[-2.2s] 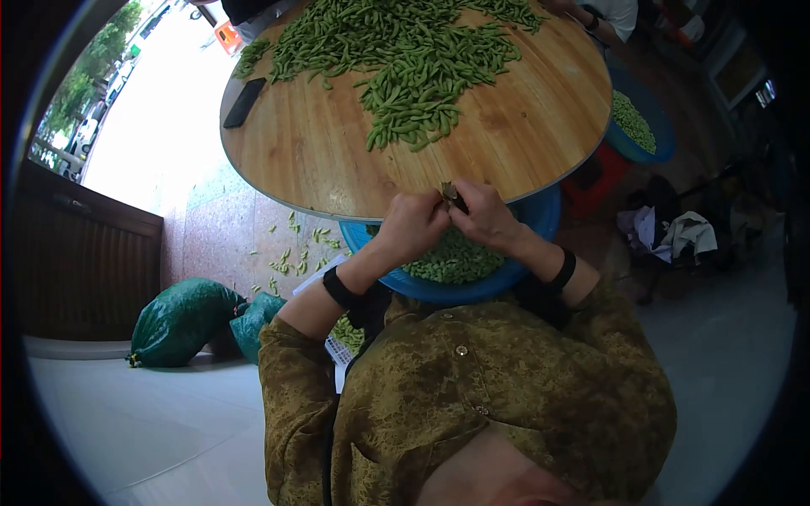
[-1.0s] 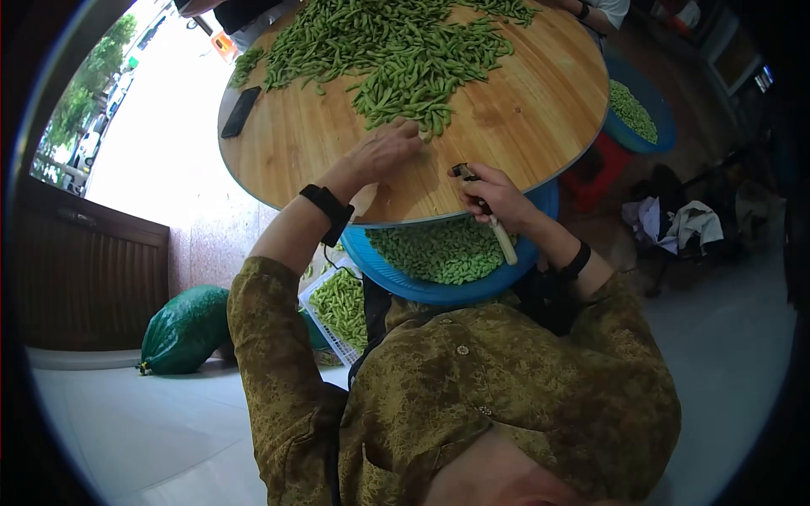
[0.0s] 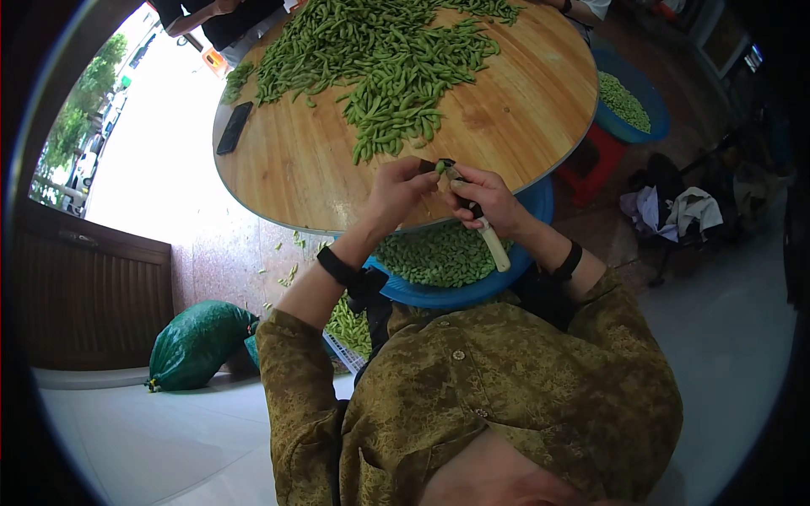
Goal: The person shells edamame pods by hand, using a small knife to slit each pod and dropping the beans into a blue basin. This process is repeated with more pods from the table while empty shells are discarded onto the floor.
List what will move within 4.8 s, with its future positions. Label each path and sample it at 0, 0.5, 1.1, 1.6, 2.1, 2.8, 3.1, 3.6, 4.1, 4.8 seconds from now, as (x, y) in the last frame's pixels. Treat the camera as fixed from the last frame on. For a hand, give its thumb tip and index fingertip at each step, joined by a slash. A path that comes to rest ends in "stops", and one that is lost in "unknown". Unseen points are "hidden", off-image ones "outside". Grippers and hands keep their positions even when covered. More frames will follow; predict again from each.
small knife with cream handle: (482, 224) (477, 230) (467, 213) (467, 225) (480, 228) (474, 237) (472, 236) (483, 239) (481, 236) (464, 195)
green edamame pod: (439, 168) (431, 176) (437, 194) (365, 247) hidden hidden hidden hidden hidden hidden
green edamame pod: hidden hidden hidden hidden (361, 148) (425, 178) (425, 178) (429, 181) (427, 181) (444, 204)
left hand: (436, 173)/(436, 179) (425, 183)/(428, 182) (428, 189)/(431, 190) (362, 258)/(357, 257) (359, 156)/(350, 150) (415, 185)/(417, 188) (415, 187)/(418, 182) (425, 193)/(425, 183) (415, 173)/(421, 189) (438, 207)/(439, 212)
right hand: (456, 184)/(443, 178) (449, 195)/(431, 184) (454, 213)/(445, 193) (448, 234)/(452, 227) (450, 207)/(442, 204) (445, 198)/(423, 190) (443, 198)/(427, 193) (451, 188)/(429, 183) (451, 192)/(435, 188) (452, 200)/(456, 187)

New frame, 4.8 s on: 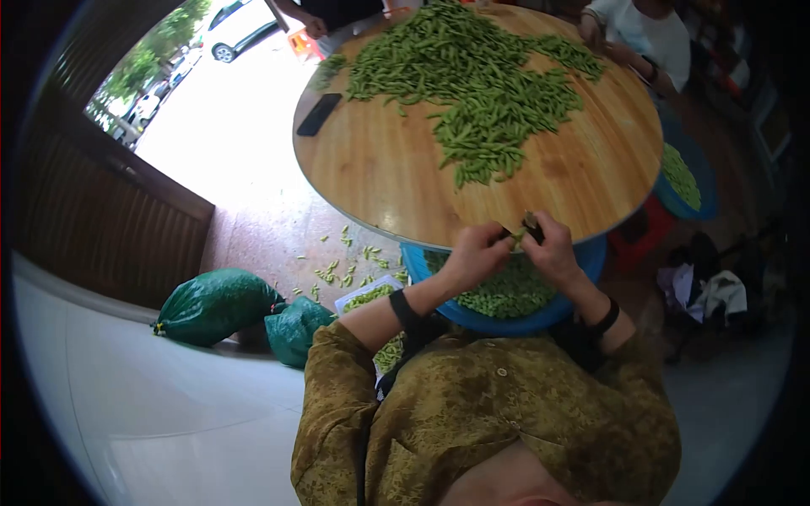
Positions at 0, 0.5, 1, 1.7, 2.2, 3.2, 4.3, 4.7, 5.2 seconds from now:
small knife with cream handle: (535, 234) (536, 246) (543, 249) (540, 272) (537, 267) (548, 276) (541, 287) (542, 282) (542, 295)
green edamame pod: (516, 238) (517, 249) (519, 255) hidden hidden hidden hidden hidden hidden
green edamame pod: hidden hidden hidden hidden (489, 198) (515, 221) (513, 230) (509, 244) (503, 256)
left hand: (511, 239)/(509, 244) (515, 253)/(517, 249) (512, 268)/(511, 249) (436, 177)/(433, 170) (483, 201)/(484, 205) (498, 213)/(511, 213) (504, 223)/(508, 230) (505, 243)/(513, 237) (497, 259)/(492, 251)
right hand: (525, 236)/(530, 226) (525, 251)/(535, 244) (531, 253)/(532, 243) (510, 247)/(513, 252) (522, 228)/(506, 215) (532, 236)/(519, 230) (517, 250)/(509, 250) (517, 257)/(512, 253) (521, 264)/(501, 243)

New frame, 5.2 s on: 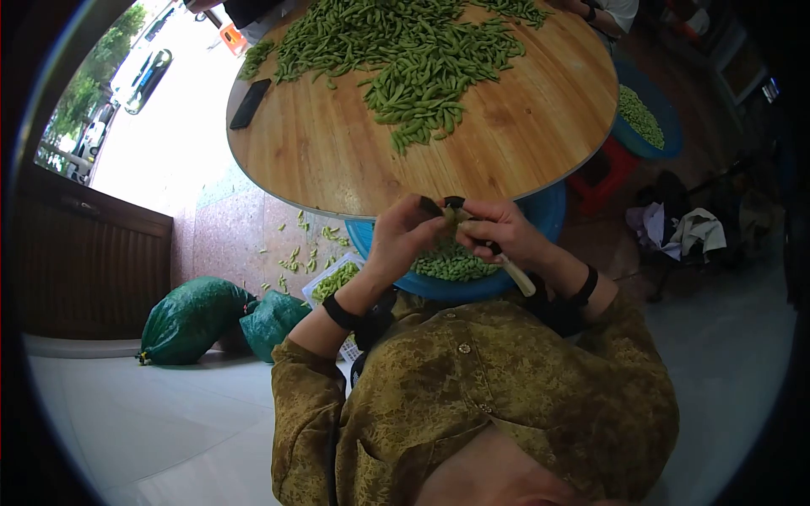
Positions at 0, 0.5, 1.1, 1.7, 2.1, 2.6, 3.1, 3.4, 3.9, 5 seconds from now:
small knife with cream handle: (499, 256) (496, 241) (492, 236) (488, 227) (489, 232) (488, 235) (495, 241) (495, 230) (499, 236) (505, 236)
green edamame pod: hidden hidden hidden (418, 148) (442, 170) (439, 177) (449, 186) (455, 188) (464, 206) hidden
left hand: (442, 223)/(437, 214) (393, 150)/(389, 145) (403, 136)/(394, 128) (412, 155)/(402, 151) (440, 182)/(440, 179) (434, 190)/(434, 189) (438, 192)/(444, 194) (442, 196)/(446, 201) (453, 214)/(458, 219) (347, 228)/(343, 222)
right hand: (469, 225)/(444, 205) (468, 210)/(453, 203) (466, 201)/(455, 196) (462, 182)/(452, 184) (460, 189)/(447, 189) (456, 199)/(444, 198) (464, 203)/(446, 200) (464, 195)/(460, 198) (471, 205)/(466, 209) (469, 210)/(463, 206)

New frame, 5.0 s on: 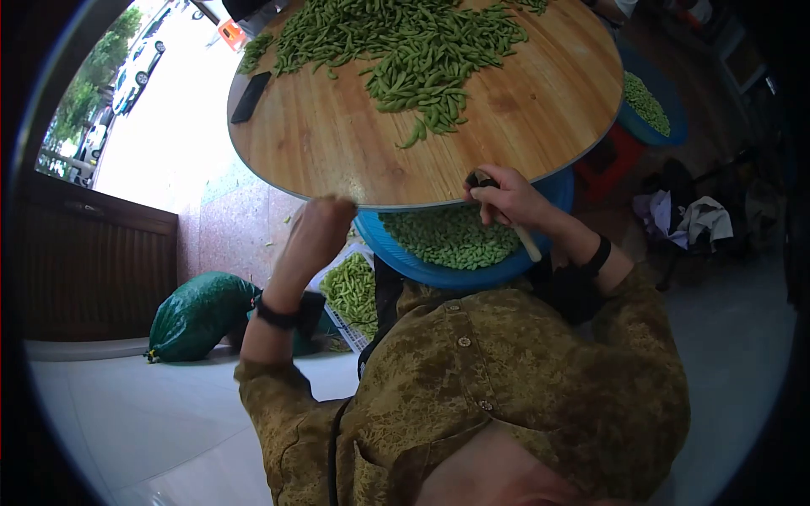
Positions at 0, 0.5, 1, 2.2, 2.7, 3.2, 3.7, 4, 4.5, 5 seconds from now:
small knife with cream handle: (513, 223) (500, 217) (493, 224) (493, 227) (502, 232) (490, 195) (473, 189) (472, 202) (486, 200) (512, 218)
green edamame pod: (410, 139) (415, 135) (447, 159) (450, 166) (454, 167) (457, 175) (457, 193) (459, 200) (464, 203) hidden
left hand: (351, 218)/(347, 212) (402, 145)/(397, 136) (433, 168)/(434, 163) (433, 172)/(439, 163) (446, 182)/(438, 169) (447, 179)/(451, 186) (452, 201)/(450, 194) (455, 204)/(459, 198) (462, 223)/(458, 209) (409, 138)/(419, 127)
right hand: (475, 196)/(469, 193) (473, 179)/(457, 170) (466, 178)/(445, 171) (468, 181)/(444, 166) (473, 177)/(452, 170) (463, 179)/(464, 172) (466, 192)/(468, 179) (466, 205)/(468, 191) (476, 202)/(479, 189) (471, 189)/(470, 194)

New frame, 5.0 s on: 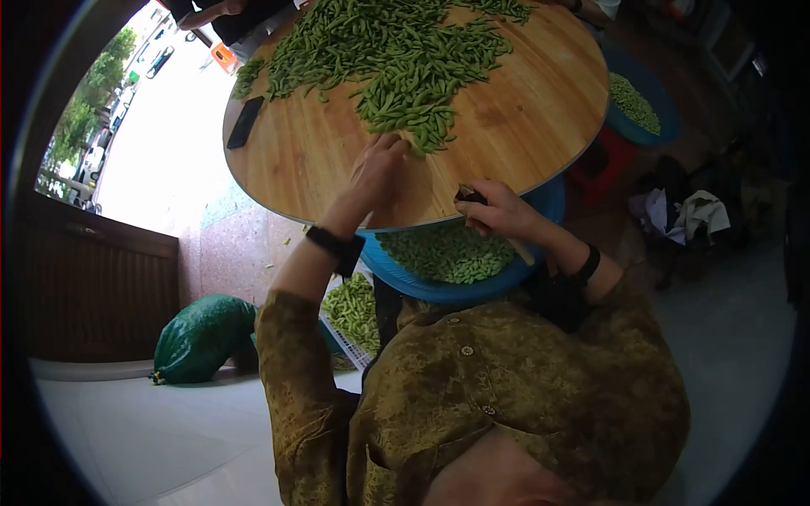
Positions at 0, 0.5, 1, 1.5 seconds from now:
green edamame pod: (409, 142) (441, 177) (442, 181) (441, 188)
left hand: (399, 159)/(409, 147) (432, 187)/(437, 191) stops
right hand: (461, 206)/(461, 210) (460, 195)/(445, 196) stops

